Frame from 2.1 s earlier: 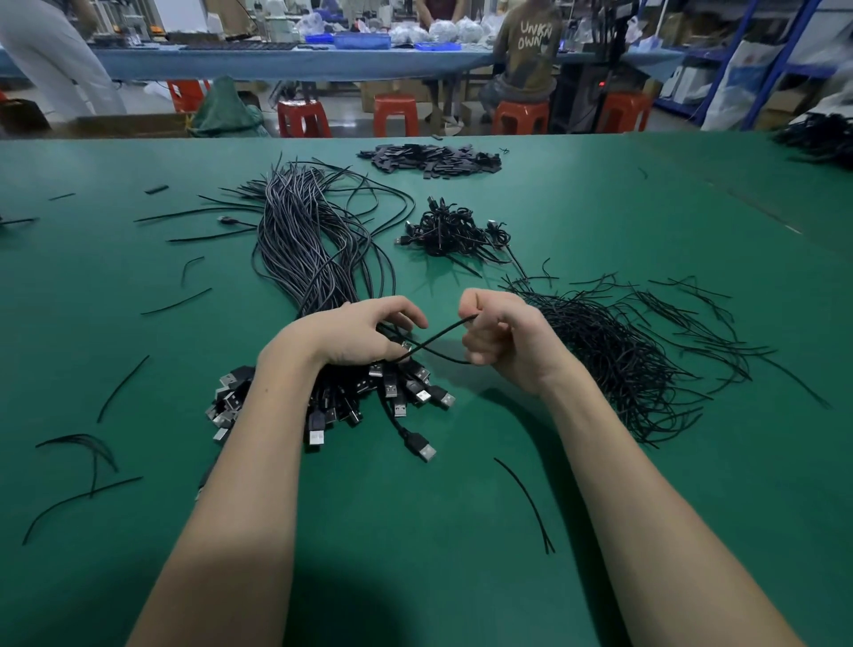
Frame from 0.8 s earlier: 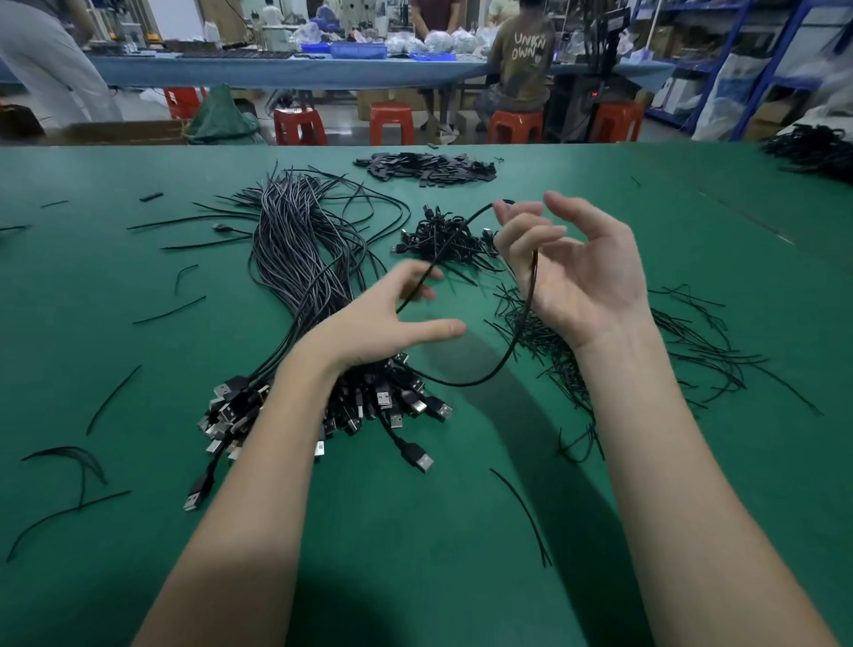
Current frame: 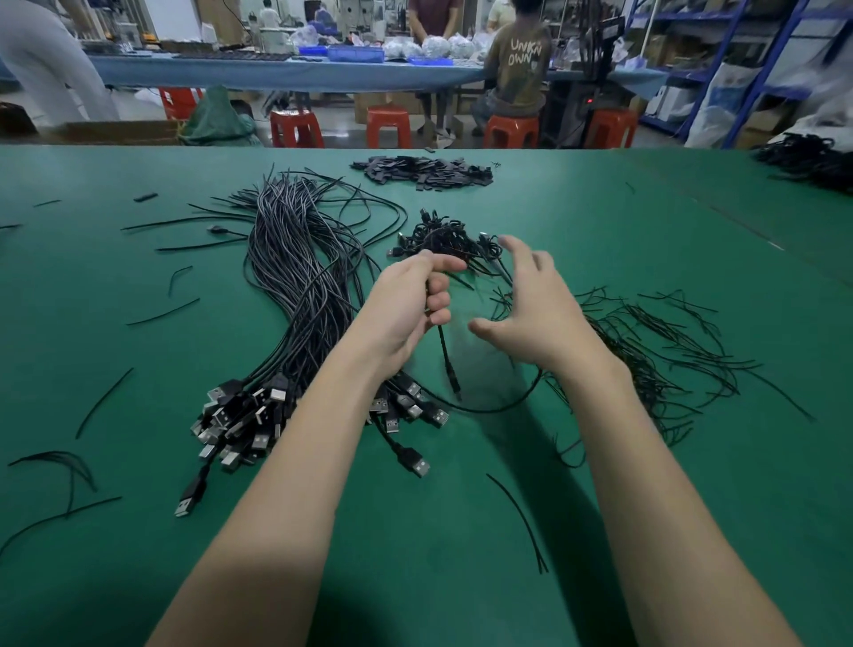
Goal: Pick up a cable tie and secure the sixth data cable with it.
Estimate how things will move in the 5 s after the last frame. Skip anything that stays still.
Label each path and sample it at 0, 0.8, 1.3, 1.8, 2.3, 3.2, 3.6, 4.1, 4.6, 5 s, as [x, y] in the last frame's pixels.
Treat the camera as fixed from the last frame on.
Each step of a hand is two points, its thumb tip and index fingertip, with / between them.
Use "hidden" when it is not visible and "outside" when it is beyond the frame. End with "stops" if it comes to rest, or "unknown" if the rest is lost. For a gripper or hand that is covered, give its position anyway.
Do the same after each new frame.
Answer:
black USB cable: [513, 402] [507, 378] [450, 358] [429, 331] [428, 307] [415, 285] [452, 347] [417, 295] [440, 328] [436, 314]
left hand: [426, 254]/[460, 267] [460, 308]/[488, 280] [413, 244]/[450, 259] [457, 270]/[491, 321] [427, 263]/[469, 280] [365, 226]/[396, 211] [470, 303]/[494, 346] [410, 244]/[455, 253] [440, 299]/[469, 335] [425, 261]/[433, 283]
right hand: [466, 321]/[491, 250] [462, 292]/[471, 315] [451, 328]/[436, 353] [475, 322]/[473, 311] [471, 290]/[465, 307] [476, 348]/[489, 375] [483, 280]/[479, 305] [432, 350]/[433, 381] [484, 287]/[473, 306] [450, 350]/[440, 368]

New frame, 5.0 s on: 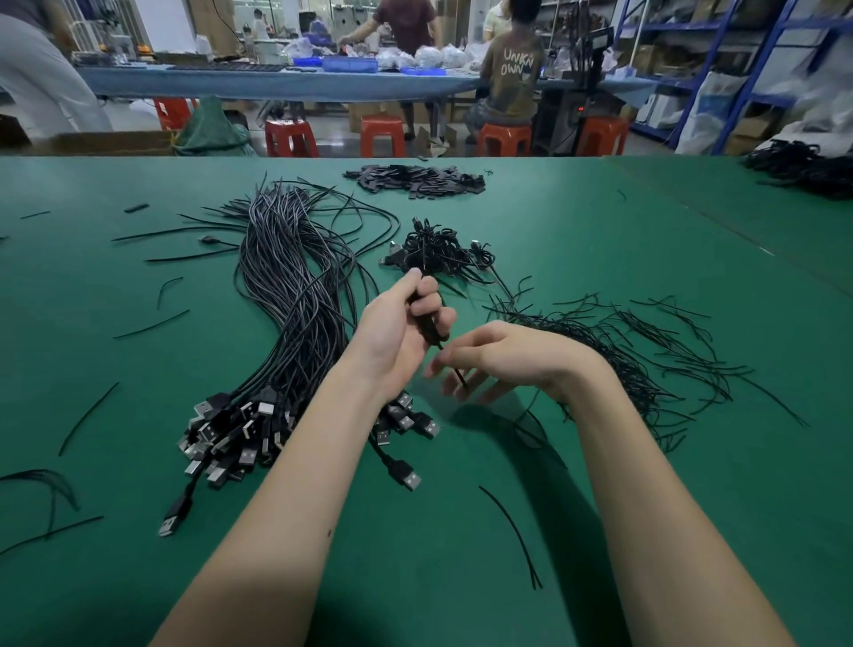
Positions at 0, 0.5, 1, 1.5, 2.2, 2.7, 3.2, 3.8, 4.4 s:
black USB cable: [426, 324] [445, 318] [454, 301] [473, 318] [451, 308] [448, 310] [442, 311] [433, 309] [440, 309]
black twist tie: hidden hidden hidden hidden hidden hidden [478, 290] [445, 293] [444, 310]
left hand: [415, 271]/[422, 293] [433, 276]/[436, 308] [450, 302]/[473, 309] [468, 324]/[484, 329] [439, 308]/[439, 313] [436, 315]/[435, 317] [431, 317]/[431, 316] [429, 307]/[428, 302] [427, 288]/[430, 305]
right hand: [440, 360]/[431, 378] [461, 306]/[460, 313] [476, 278]/[464, 275] [458, 284]/[458, 291] [478, 372]/[497, 375] [483, 364]/[486, 369] [498, 272]/[506, 265] [460, 302]/[462, 288] [452, 311]/[437, 299]

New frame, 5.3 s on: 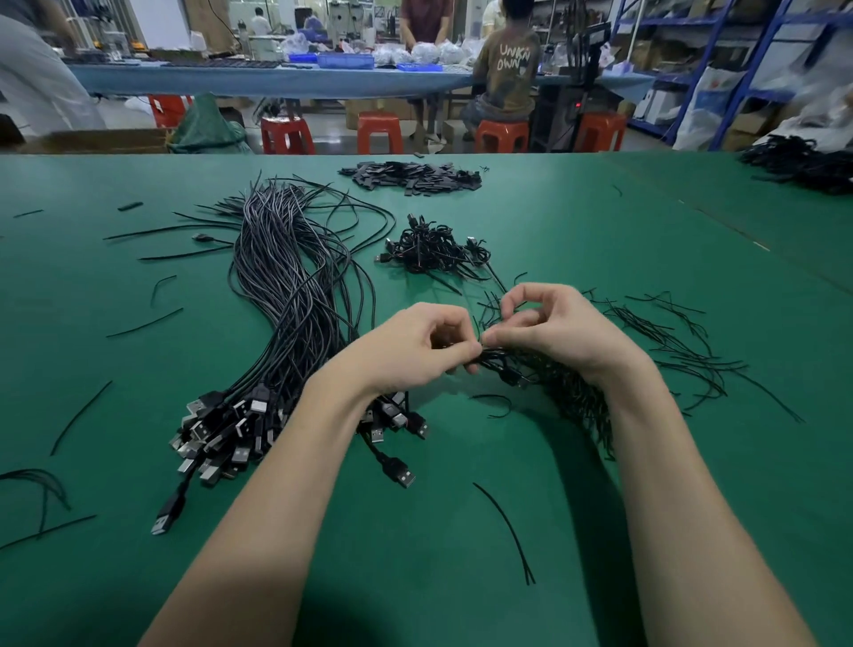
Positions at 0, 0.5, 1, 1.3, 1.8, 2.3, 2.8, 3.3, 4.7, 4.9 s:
black USB cable: [488, 358] [436, 318] [443, 303] [439, 312] [425, 286] [431, 293] [430, 297] [425, 301] [423, 305] [409, 308]
black twist tie: [477, 334] [453, 310] [451, 295] [444, 293] [438, 285] [440, 298] [438, 295] [431, 299] [427, 308] hidden
left hand: [480, 346]/[470, 358] [450, 316]/[449, 310] [453, 299]/[448, 289] [441, 289]/[444, 297] [432, 282]/[426, 278] [435, 291]/[431, 284] [434, 294]/[432, 290] [427, 298]/[430, 298] [420, 304]/[423, 307] [409, 297]/[402, 301]
right hand: [482, 341]/[502, 319] [460, 317]/[464, 310] [461, 290]/[459, 291] [453, 293]/[450, 295] [446, 304]/[448, 274] [440, 305]/[441, 307] [446, 291]/[443, 310] [442, 293]/[438, 319] [434, 300]/[426, 322] [415, 301]/[424, 310]

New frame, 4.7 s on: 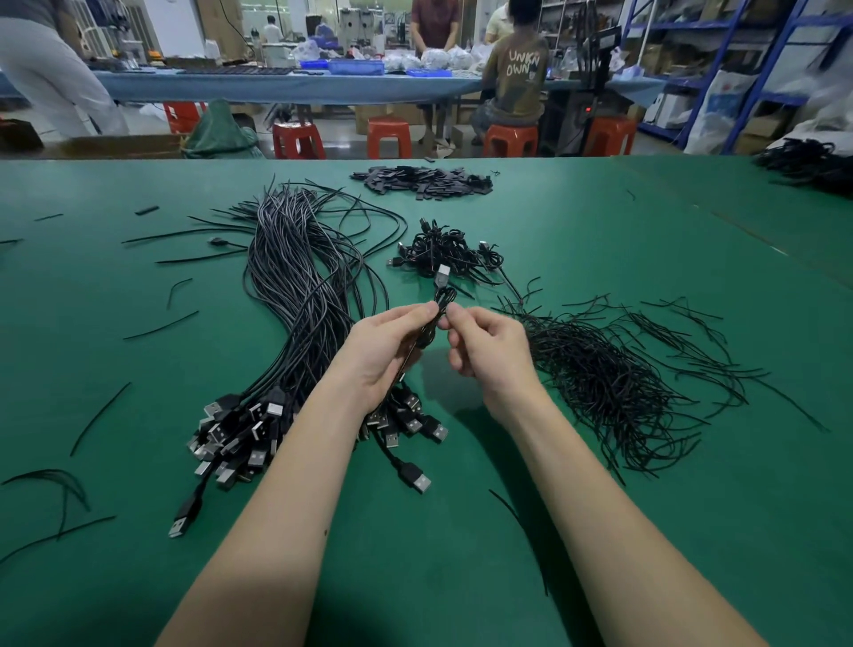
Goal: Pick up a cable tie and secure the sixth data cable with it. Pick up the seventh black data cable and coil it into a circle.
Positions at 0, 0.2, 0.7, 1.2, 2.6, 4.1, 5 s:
black USB cable: [437, 310] [424, 312] [459, 233] [450, 248] hidden hidden hidden
black USB cable: hidden hidden hidden hidden [445, 325] [458, 354] [422, 290]
left hand: [435, 309]/[437, 312] [424, 301]/[416, 305] [421, 300]/[433, 309] [417, 304]/[431, 316] [434, 315]/[436, 347] [359, 242]/[373, 260] [395, 246]/[442, 238]
right hand: [449, 305]/[440, 327] [429, 306]/[438, 315] [471, 258]/[459, 247] [441, 256]/[451, 235] [472, 323]/[479, 325] [478, 358]/[456, 368] [437, 350]/[461, 346]

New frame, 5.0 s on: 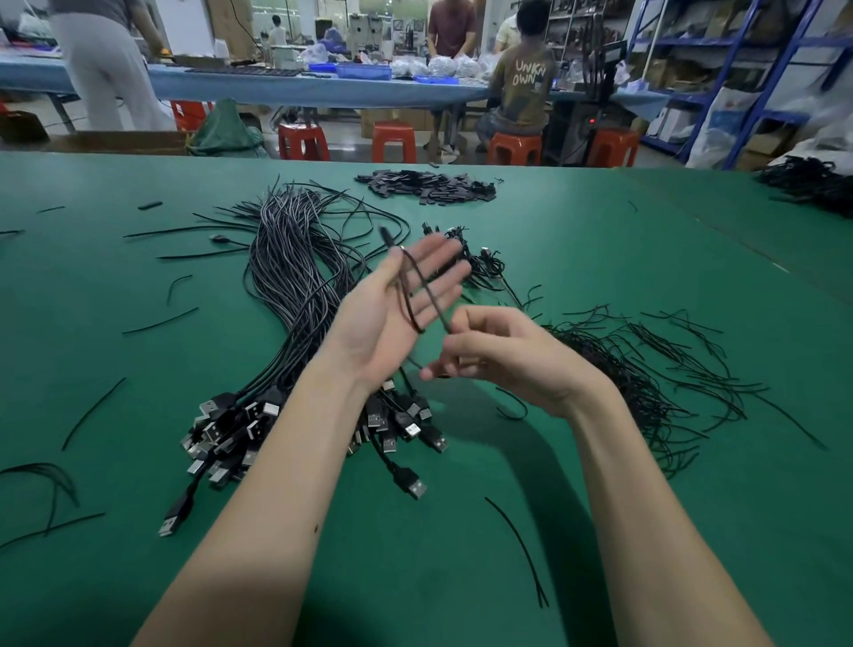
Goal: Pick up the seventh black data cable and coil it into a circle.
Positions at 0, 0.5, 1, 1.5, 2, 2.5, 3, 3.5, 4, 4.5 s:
black USB cable: [424, 293] [438, 339] [417, 346] [407, 324] [421, 310] [434, 349] [422, 308] [438, 305] [439, 307] [449, 315]
left hand: [398, 249]/[445, 243] [467, 308]/[480, 348] [445, 294]/[454, 327] [427, 271]/[449, 293] [413, 266]/[457, 270] [460, 315]/[483, 355] [419, 283]/[454, 306] [430, 290]/[459, 318] [411, 267]/[407, 292] [432, 263]/[428, 301]
right hand: [436, 354]/[461, 351] [473, 326]/[476, 316] [466, 353]/[449, 352] [448, 350]/[469, 368] [434, 341]/[445, 345] [483, 311]/[500, 319] [445, 325]/[432, 318] [471, 306]/[471, 292] [461, 354]/[449, 354] [454, 311]/[448, 317]

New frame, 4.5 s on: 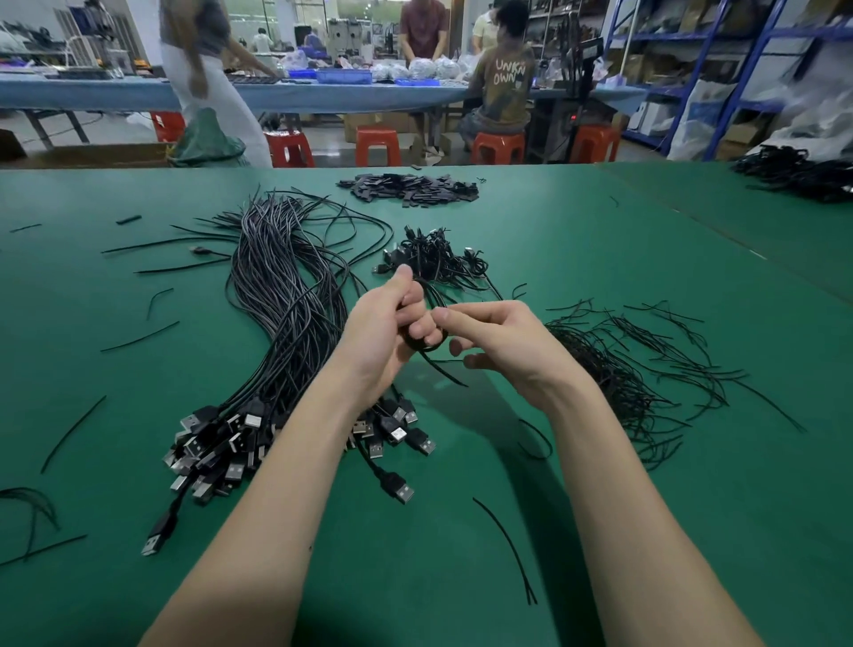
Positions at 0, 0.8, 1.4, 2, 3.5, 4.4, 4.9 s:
black USB cable: [429, 317] [438, 311] [442, 312] [428, 306] [430, 311] [474, 378] [433, 331]
black twist tie: hidden hidden hidden hidden [438, 327] [467, 353] [448, 323]
left hand: [409, 267]/[407, 305] [422, 287]/[436, 319] [441, 319]/[460, 335] [415, 308]/[414, 313] [417, 310]/[411, 321] [465, 367]/[450, 372] [444, 333]/[442, 326]
right hand: [433, 313]/[429, 320] [456, 305]/[450, 299] [439, 297]/[441, 284] [474, 310]/[472, 311] [443, 327]/[439, 329] [468, 358]/[459, 316] [460, 332]/[453, 326]

